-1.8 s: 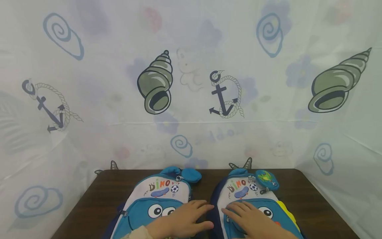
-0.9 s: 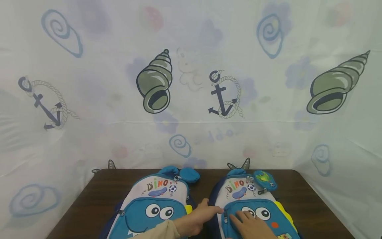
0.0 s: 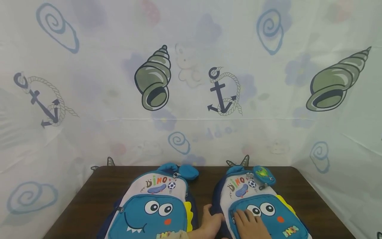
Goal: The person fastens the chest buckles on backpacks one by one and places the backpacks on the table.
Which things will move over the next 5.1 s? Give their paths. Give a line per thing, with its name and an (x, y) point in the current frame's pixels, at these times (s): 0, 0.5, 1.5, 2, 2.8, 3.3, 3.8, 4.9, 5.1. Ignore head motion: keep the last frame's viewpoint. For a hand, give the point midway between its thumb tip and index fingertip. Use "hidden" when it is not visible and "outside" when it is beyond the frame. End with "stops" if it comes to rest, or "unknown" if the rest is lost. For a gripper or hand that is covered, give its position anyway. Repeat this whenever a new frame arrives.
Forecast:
blue dinosaur backpack: (255, 207) (256, 206) (251, 203) (236, 199) (240, 197) (241, 198) (244, 202) (251, 203) (255, 202)
right hand: (225, 226) (224, 220) (231, 193) (235, 178) (253, 179) (250, 175) (225, 166) (232, 175) (239, 176)

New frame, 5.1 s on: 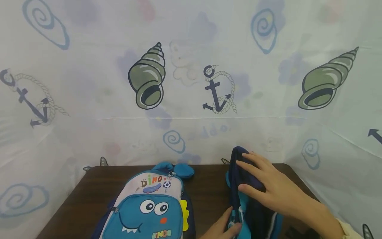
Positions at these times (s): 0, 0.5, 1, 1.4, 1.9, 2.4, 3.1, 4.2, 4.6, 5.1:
blue dinosaur backpack: (251, 199) (258, 200) (262, 200) (265, 201) (257, 201) (250, 204) (246, 207) (243, 203) stops
left hand: (231, 220) (243, 234) (243, 233) (244, 233) (236, 229) (230, 231) (226, 231) (218, 212) (215, 216) (222, 216)
right hand: (234, 174) (247, 178) (260, 181) (269, 185) (272, 192) (272, 210) (269, 228) (254, 216) (240, 223) (240, 223)

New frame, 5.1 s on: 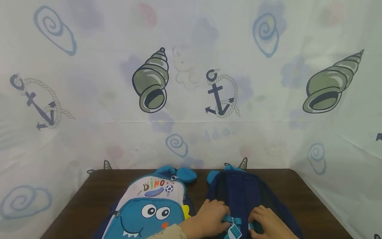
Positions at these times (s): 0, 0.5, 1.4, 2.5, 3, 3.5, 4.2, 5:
left hand: (225, 221) (231, 209) (240, 206) (242, 214) (246, 215) (249, 215) (231, 216) (195, 214)
right hand: (243, 228) (253, 220) (263, 211) (251, 215) (249, 217) (250, 216) (243, 212) (225, 209)

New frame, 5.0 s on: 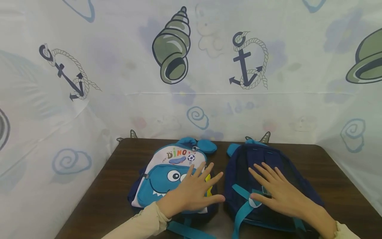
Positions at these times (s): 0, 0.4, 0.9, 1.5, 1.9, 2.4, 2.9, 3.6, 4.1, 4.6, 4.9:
blue dinosaur backpack: (174, 179) (174, 179) (174, 179) (174, 179) (175, 182) (174, 182) (171, 177) (173, 177) (179, 175) (180, 176) (186, 174)
left hand: (217, 184) (191, 181) (163, 179) (135, 181) (137, 182) (135, 175) (140, 157) (177, 148) (182, 147) (164, 152) (151, 171)
right hand: (247, 182) (229, 180) (195, 182) (150, 194) (140, 196) (141, 190) (149, 174) (170, 164) (182, 161) (158, 164) (171, 162)

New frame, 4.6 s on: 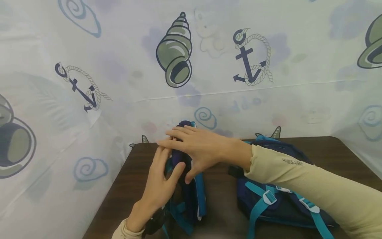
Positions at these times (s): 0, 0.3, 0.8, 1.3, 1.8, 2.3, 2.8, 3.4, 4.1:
blue dinosaur backpack: (190, 174) (195, 172) (206, 172) (208, 173) (194, 177) (190, 180) (187, 181) stops
left hand: (173, 152) (162, 172) (191, 188) (190, 188) (174, 194) (172, 198) (169, 194) (149, 193) (142, 200)
right hand: (168, 164) (180, 161) (200, 159) (208, 167) (201, 187) (200, 198) (200, 202) (187, 188) (187, 190)

